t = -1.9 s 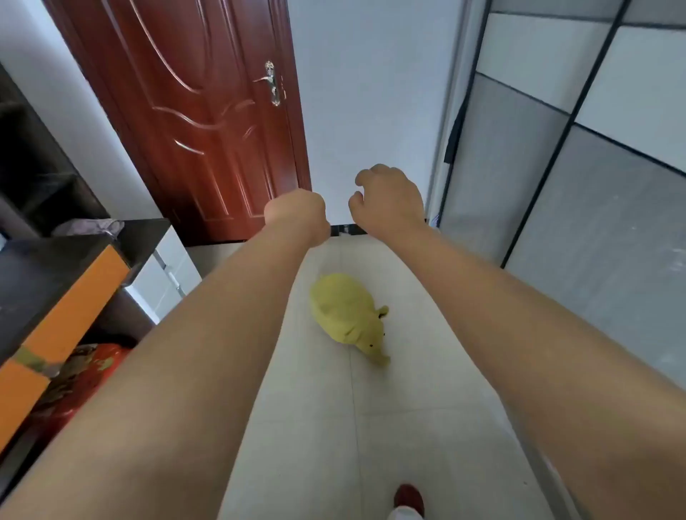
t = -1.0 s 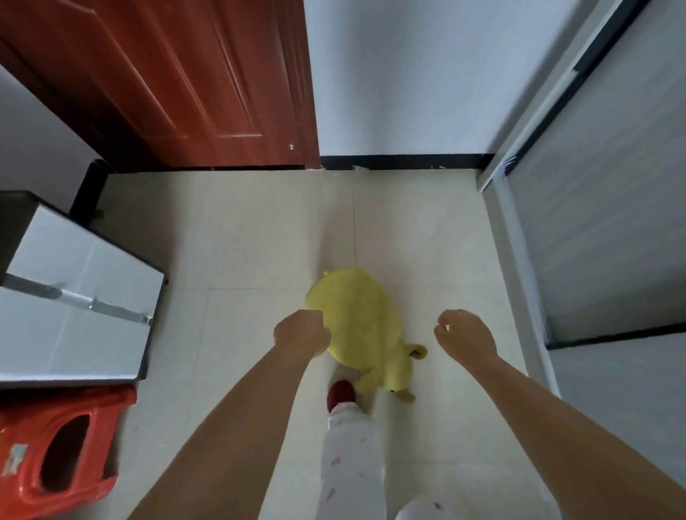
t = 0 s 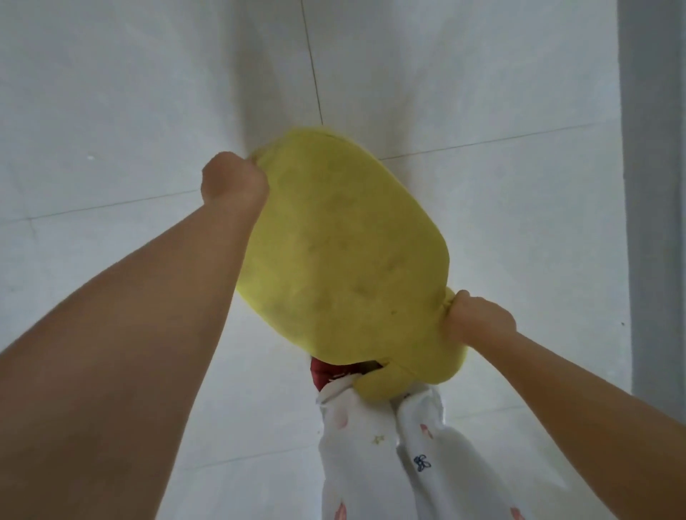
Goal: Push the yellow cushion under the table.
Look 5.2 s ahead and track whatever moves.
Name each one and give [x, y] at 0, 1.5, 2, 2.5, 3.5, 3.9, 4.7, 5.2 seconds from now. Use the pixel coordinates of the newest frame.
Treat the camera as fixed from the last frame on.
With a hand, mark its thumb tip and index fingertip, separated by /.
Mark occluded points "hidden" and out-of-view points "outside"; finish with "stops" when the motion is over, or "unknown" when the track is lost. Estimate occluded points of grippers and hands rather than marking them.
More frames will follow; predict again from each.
yellow elephant-shaped cushion: [345, 261] outside outside outside outside outside outside outside
right hand: [458, 310]/[462, 308] outside outside outside outside outside outside outside

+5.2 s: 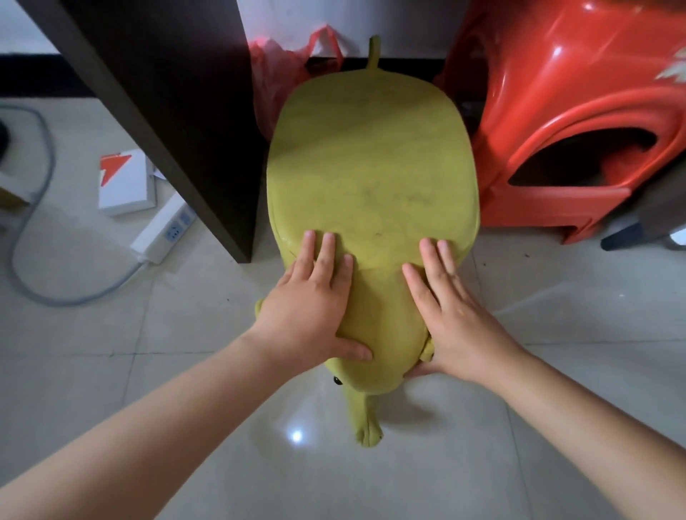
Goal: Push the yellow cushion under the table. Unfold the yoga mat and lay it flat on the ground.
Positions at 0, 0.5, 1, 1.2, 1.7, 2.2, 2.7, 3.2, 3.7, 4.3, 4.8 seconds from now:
yellow elephant-shaped cushion: [372, 220] [348, 155] [344, 141] [345, 140] [342, 123] [337, 131] stops
left hand: [369, 351]/[348, 242] [351, 237]/[327, 150] [345, 216]/[322, 135] [345, 215]/[323, 150] [388, 168]/[394, 154] unknown
right hand: [401, 387]/[406, 267] [380, 259]/[374, 160] [377, 238]/[372, 144] [387, 237]/[375, 161] [501, 187]/[486, 165] unknown

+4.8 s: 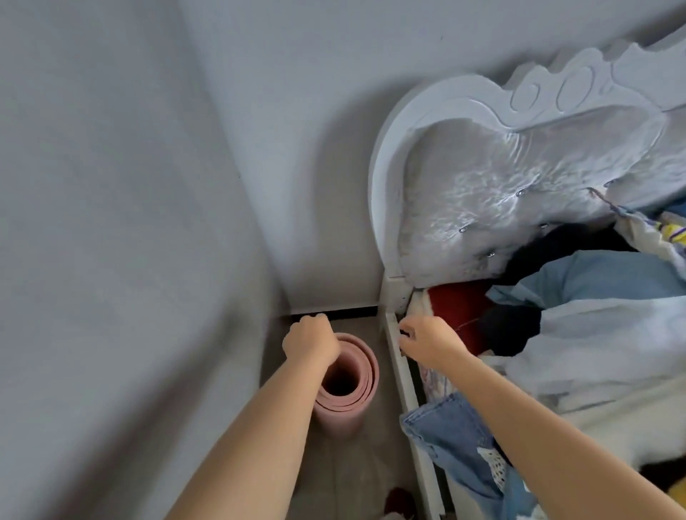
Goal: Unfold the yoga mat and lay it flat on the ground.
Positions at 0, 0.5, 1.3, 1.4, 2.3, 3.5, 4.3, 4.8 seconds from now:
pink yoga mat: [344, 388] [342, 403] [355, 438] [360, 457] outside hidden outside outside
left hand: [326, 337]/[319, 327] [327, 364]/[291, 347] [316, 439]/[293, 410] [318, 476]/[295, 451] unknown
right hand: [400, 333]/[398, 324] [345, 372]/[367, 344] [361, 399]/[345, 382] [362, 420]/[341, 403] unknown

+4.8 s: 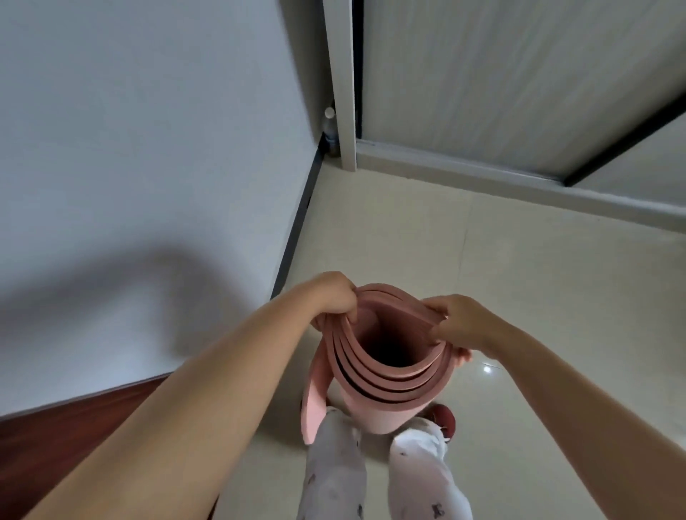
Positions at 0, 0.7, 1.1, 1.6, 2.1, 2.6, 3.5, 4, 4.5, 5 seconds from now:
pink yoga mat: [383, 359] [382, 299] [380, 306] [374, 306] [366, 303] [365, 300] [376, 298] [387, 304] [387, 304] [391, 308]
left hand: [351, 321]/[357, 309] [386, 215]/[380, 235] [345, 289]/[326, 274] [329, 297]/[327, 292] [317, 296]/[318, 294] [315, 294]/[314, 287] [343, 295]/[338, 274] [346, 290]/[345, 282] [383, 315]/[378, 291] [381, 314]/[377, 290]
right hand: [437, 338]/[407, 322] [418, 240]/[427, 231] [378, 297]/[404, 275] [374, 292]/[381, 273] [364, 296]/[361, 284] [355, 292]/[355, 276] [374, 287]/[383, 279] [408, 301]/[402, 287] [399, 308]/[411, 284] [434, 304]/[455, 284]

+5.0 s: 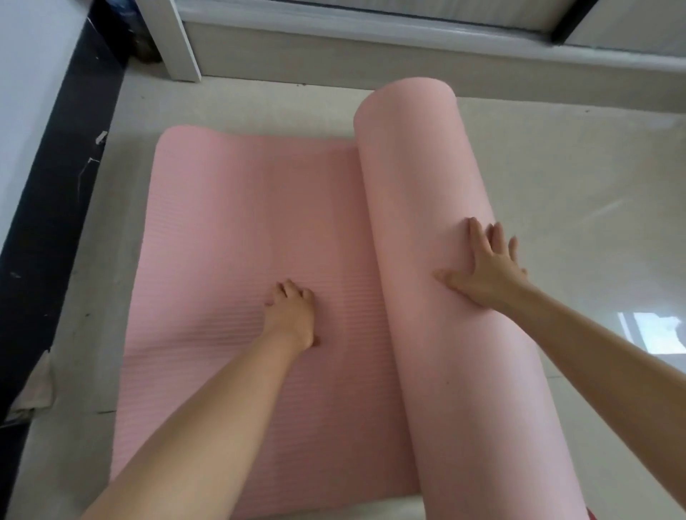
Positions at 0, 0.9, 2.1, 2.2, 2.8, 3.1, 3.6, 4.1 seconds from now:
pink yoga mat: [338, 316] [373, 298] [387, 294] [388, 295] [402, 296] [406, 299] [411, 297] [417, 302]
left hand: [319, 339]/[298, 287] [361, 323]/[349, 315] [406, 318]/[376, 304] [416, 314]/[381, 302] [417, 291]/[393, 258] [413, 296]/[387, 264] [421, 306]/[387, 265] [421, 307]/[390, 269]
right hand: [435, 274]/[464, 218] [413, 274]/[396, 239] [456, 253]/[438, 228] [467, 256]/[455, 226] [519, 279]/[493, 237] [535, 263]/[531, 271] [540, 270]/[516, 243] [571, 289]/[559, 258]

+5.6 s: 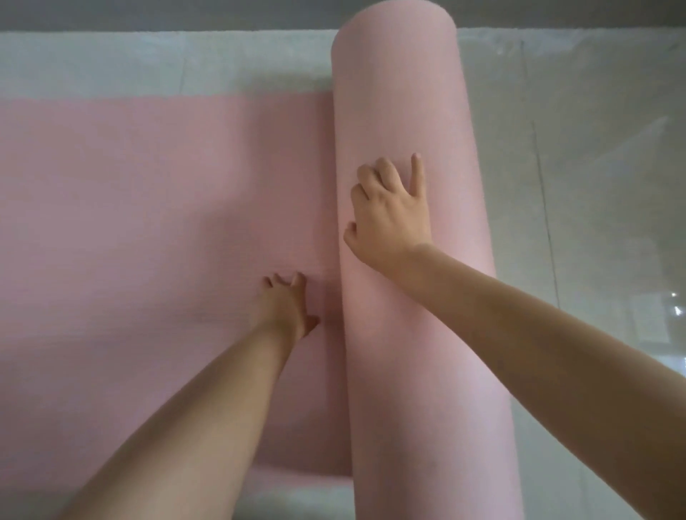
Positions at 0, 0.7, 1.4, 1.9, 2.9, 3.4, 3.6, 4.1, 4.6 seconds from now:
pink yoga mat: [257, 279] [266, 272] [293, 267] [311, 265] [391, 273] [455, 268] [468, 272] [493, 268] [515, 261]
left hand: [317, 317]/[294, 273] [319, 310]/[295, 272] [324, 315]/[298, 269] [324, 312]/[307, 283] [425, 284]/[433, 240] [488, 339]/[476, 304] [499, 303]/[472, 269] [540, 281]/[505, 233] [540, 274]/[507, 239]
right hand: [355, 217]/[358, 193] [381, 222]/[360, 202] [424, 250]/[413, 220] [436, 258]/[436, 224] [539, 263]/[550, 229] [563, 203]/[537, 186] [575, 208]/[553, 188] [616, 203]/[612, 162] [650, 219]/[633, 190]

